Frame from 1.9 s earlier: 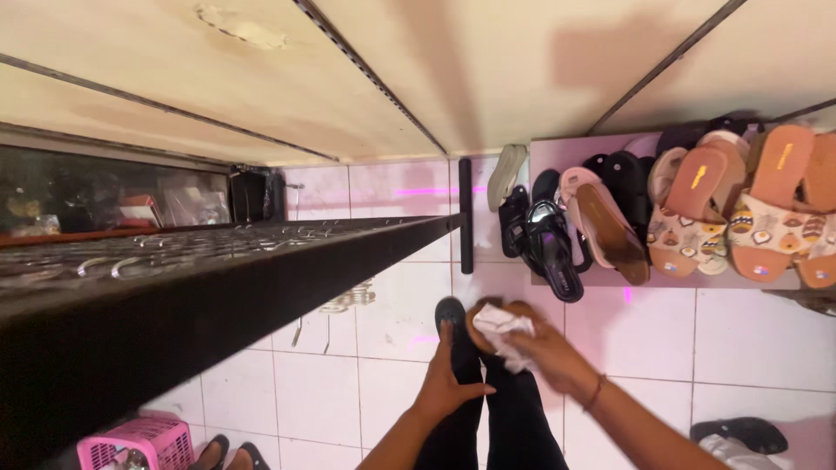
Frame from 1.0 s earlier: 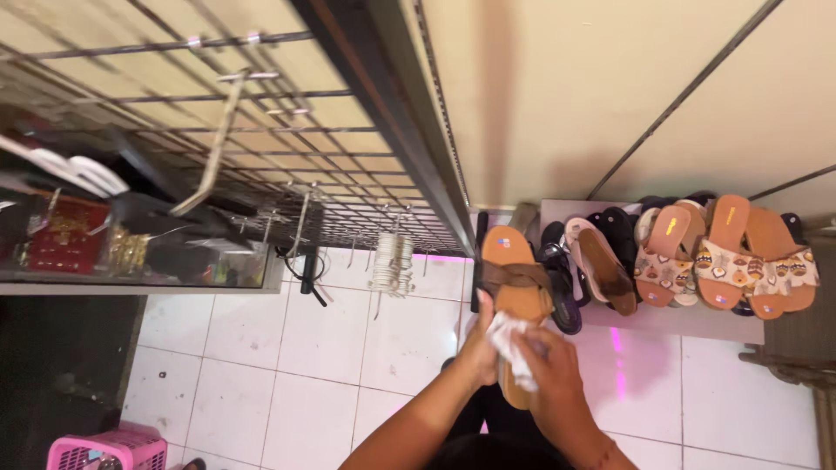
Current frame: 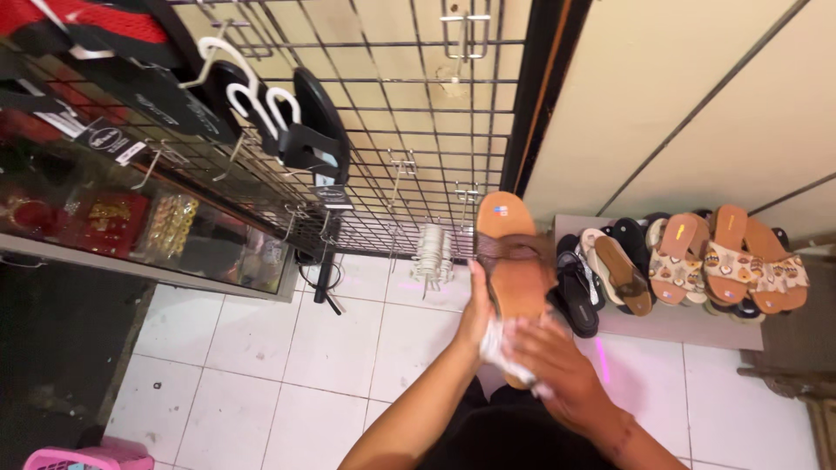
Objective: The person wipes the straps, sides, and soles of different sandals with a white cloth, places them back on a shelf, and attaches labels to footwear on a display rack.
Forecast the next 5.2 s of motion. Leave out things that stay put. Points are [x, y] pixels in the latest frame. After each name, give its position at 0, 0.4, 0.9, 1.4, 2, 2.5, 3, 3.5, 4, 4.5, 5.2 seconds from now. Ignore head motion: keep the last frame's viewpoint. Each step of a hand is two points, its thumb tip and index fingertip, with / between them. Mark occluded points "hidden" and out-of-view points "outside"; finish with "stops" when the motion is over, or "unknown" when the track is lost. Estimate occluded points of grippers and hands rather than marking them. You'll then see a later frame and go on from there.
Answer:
tan wedge sandal with brown crossed straps: [513, 285] [521, 319] [512, 326] [514, 338] [506, 299] [495, 297] [505, 295] [487, 286] [495, 299] [503, 306] [511, 318]
white cloth: [504, 347] [508, 282] [501, 290] [534, 263] [484, 339] [506, 318] [512, 322] [511, 350] [545, 310] [572, 287] [519, 274]
left hand: [468, 258]/[538, 268] [477, 287]/[524, 274] [469, 293]/[517, 281] [480, 301]/[537, 319] [470, 276]/[517, 303] [455, 272]/[501, 267] [469, 272]/[526, 271] [446, 265]/[498, 268] [506, 298]/[510, 275] [513, 313]/[524, 296] [531, 337]/[534, 301]
right hand: [540, 354]/[518, 331] [536, 313]/[516, 283] [532, 327]/[504, 293] [556, 297]/[540, 262] [516, 371]/[477, 356] [526, 362]/[499, 338] [530, 349]/[512, 317] [531, 397]/[498, 366] [549, 342]/[546, 307] [572, 308]/[568, 274] [536, 322]/[515, 284]

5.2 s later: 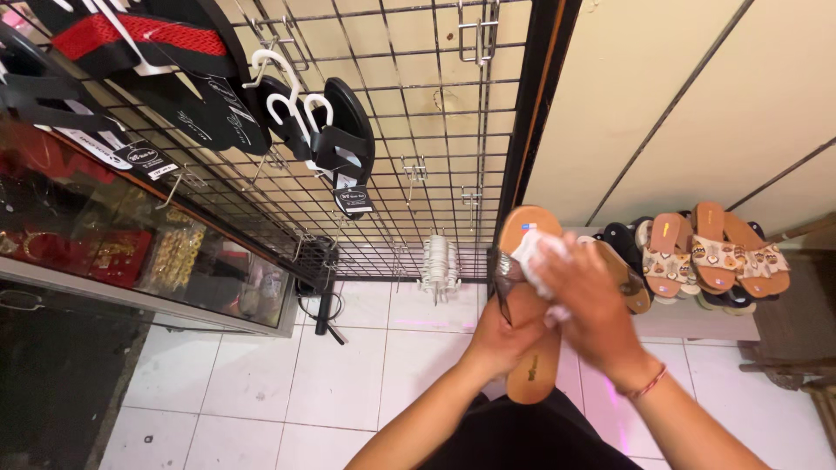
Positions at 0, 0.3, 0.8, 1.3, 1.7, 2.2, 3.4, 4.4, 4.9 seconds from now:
tan wedge sandal with brown crossed straps: [529, 305] [531, 313] [538, 333] [529, 303] [526, 300] [507, 295] [496, 284] [519, 296] [512, 291]
white cloth: [536, 258] [544, 251] [534, 256] [521, 273] [528, 301] [523, 293] [554, 322] [578, 290] [568, 310]
left hand: [550, 320]/[548, 288] [552, 336]/[549, 297] [561, 353]/[554, 305] [497, 285]/[532, 271] [489, 281]/[541, 274] [470, 274]/[520, 270] [442, 266]/[508, 256] [500, 278]/[526, 280] [497, 282]/[516, 275]
right hand: [554, 304]/[534, 265] [556, 300]/[533, 253] [548, 308]/[516, 275] [549, 322]/[529, 286] [529, 331]/[523, 291] [534, 333]/[525, 293] [571, 350]/[569, 329] [573, 304]/[554, 289] [554, 319]/[550, 289]

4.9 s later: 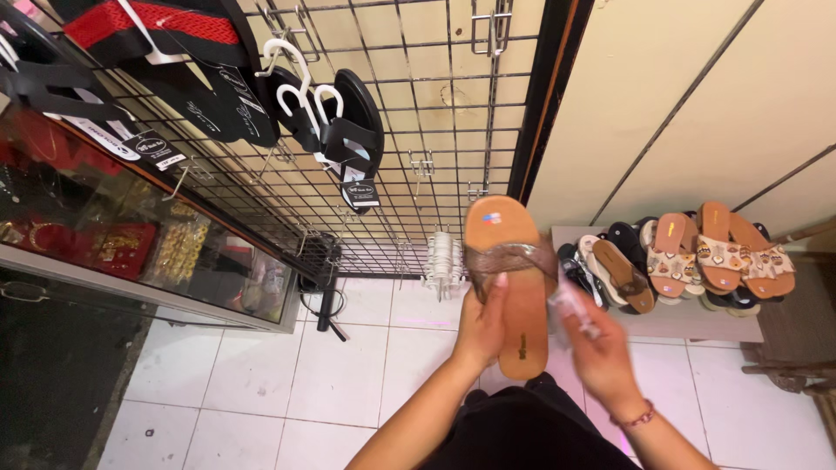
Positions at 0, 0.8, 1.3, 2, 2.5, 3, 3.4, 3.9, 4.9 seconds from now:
tan wedge sandal with brown crossed straps: [515, 287] [551, 312] [547, 320] [531, 303] [521, 300] [516, 308] [506, 297] [509, 297] [491, 288]
white cloth: [571, 307] [544, 291] [622, 247] [528, 314] [538, 303] [536, 314] [518, 323] [521, 337] [567, 335]
left hand: [500, 278]/[519, 272] [559, 343]/[558, 303] [557, 331]/[548, 292] [496, 271]/[544, 279] [484, 278]/[534, 272] [478, 290]/[541, 270] [473, 274]/[529, 262] [477, 271]/[531, 262] [436, 246]/[483, 242]
right hand: [557, 316]/[553, 285] [529, 338]/[508, 313] [642, 246]/[644, 223] [549, 349]/[529, 307] [544, 333]/[534, 296] [544, 343]/[534, 313] [521, 346]/[513, 312] [516, 333]/[504, 300] [584, 345]/[565, 325]

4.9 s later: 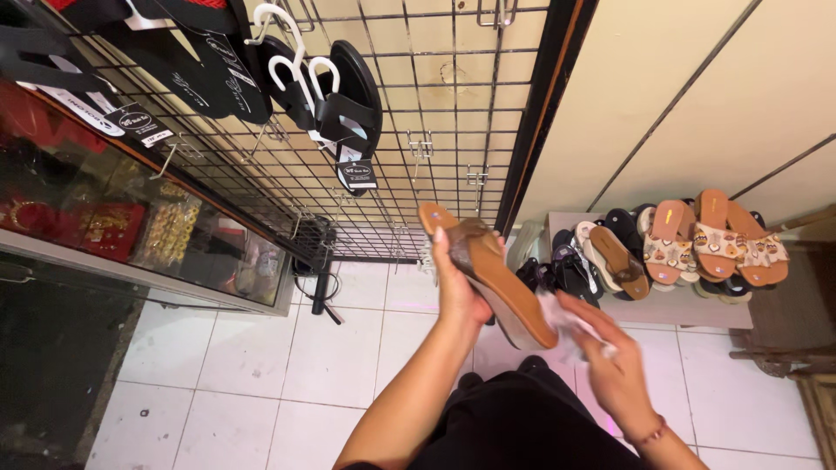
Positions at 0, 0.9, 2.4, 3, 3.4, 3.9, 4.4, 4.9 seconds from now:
tan wedge sandal with brown crossed straps: [489, 274] [540, 285] [465, 255] [505, 282] [511, 291] [518, 284] [518, 268] [558, 278]
white cloth: [564, 321] [547, 298] [551, 341] [537, 298] [541, 314] [535, 302] [525, 332] [615, 327]
left hand: [434, 230]/[481, 227] [507, 284]/[539, 275] [475, 257]/[476, 245] [511, 277]/[518, 263] [514, 287]/[523, 276] [505, 280]/[516, 268] [489, 265]/[531, 270] [543, 272]/[572, 286]
right hand: [581, 332]/[563, 312] [544, 314]/[535, 279] [566, 347]/[555, 317] [558, 331]/[541, 291] [550, 365]/[532, 311] [555, 326]/[541, 294] [539, 351]/[524, 328] [628, 337]/[611, 310]

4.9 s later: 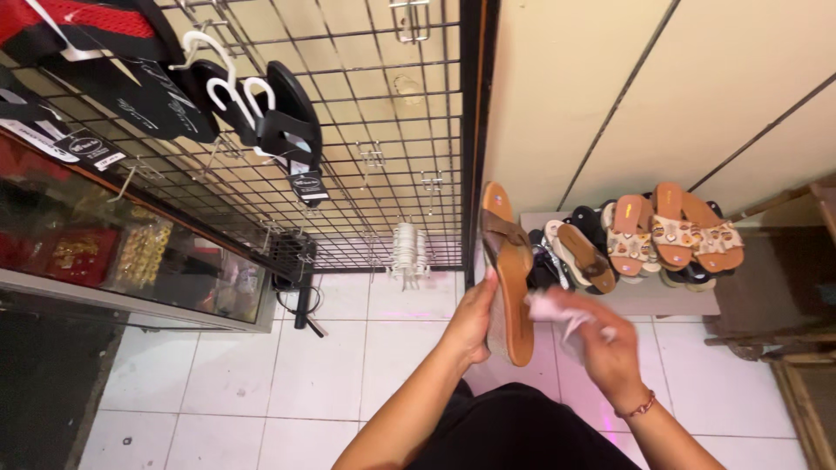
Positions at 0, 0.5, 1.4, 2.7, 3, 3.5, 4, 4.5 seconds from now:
tan wedge sandal with brown crossed straps: [507, 272] [583, 258] [706, 312] [625, 182] [627, 159] [621, 160] [628, 152] [619, 158]
white cloth: [559, 315] [595, 310] [763, 224] [643, 180] [636, 172] [629, 174] [639, 179] [642, 177]
left hand: [491, 267]/[522, 279] [574, 267]/[587, 271] [704, 300]/[720, 306] [589, 153]/[639, 164] [603, 132]/[637, 126] [597, 135]/[642, 133] [610, 127]/[651, 127] [594, 127]/[635, 126]
right hand: [572, 323]/[553, 298] [613, 338]/[599, 309] [750, 233]/[750, 199] [648, 200]/[648, 175] [641, 197]/[633, 165] [631, 186]/[628, 150] [641, 194]/[630, 150] [642, 203]/[635, 164]

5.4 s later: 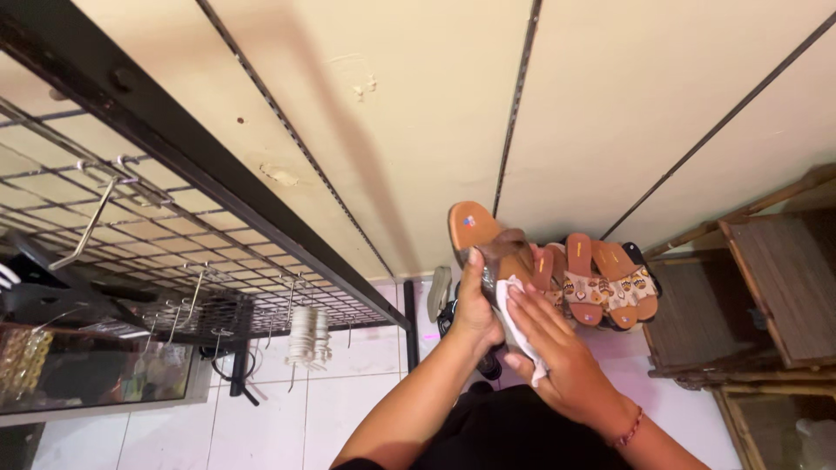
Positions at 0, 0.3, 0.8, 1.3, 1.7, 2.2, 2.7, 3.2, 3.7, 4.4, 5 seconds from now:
tan wedge sandal with brown crossed straps: [495, 277] [539, 292] [608, 252] [788, 307] [817, 300] [785, 269] [800, 242] [806, 243] [834, 231] hidden hidden
white cloth: [515, 320] [531, 244] [661, 314] [835, 368] [800, 349] [762, 358] [751, 368] [755, 356] [714, 334] [512, 382] hidden
tan wedge sandal with brown crossed straps: [504, 318] [504, 318] [504, 318] [504, 318] [504, 318] [504, 318] [504, 318] [504, 318] [504, 318] [504, 318] [504, 339]
left hand: [470, 251]/[519, 242] [519, 266]/[549, 246] [541, 252]/[577, 215] [686, 303]/[687, 301] [726, 336]/[728, 334] [695, 308]/[694, 310] [729, 272]/[728, 275] [736, 280]/[706, 275] [697, 326]/[689, 314] [494, 376]/[485, 367] [468, 394]/[467, 385]
right hand: [508, 350]/[510, 293] [509, 330]/[530, 259] [646, 314]/[649, 284] outside/[797, 325] [816, 337]/[795, 333] [772, 352]/[753, 353] [762, 360]/[742, 363] [763, 349]/[745, 354] [704, 336]/[695, 333] [517, 384]/[511, 379] [512, 359]/[511, 353]

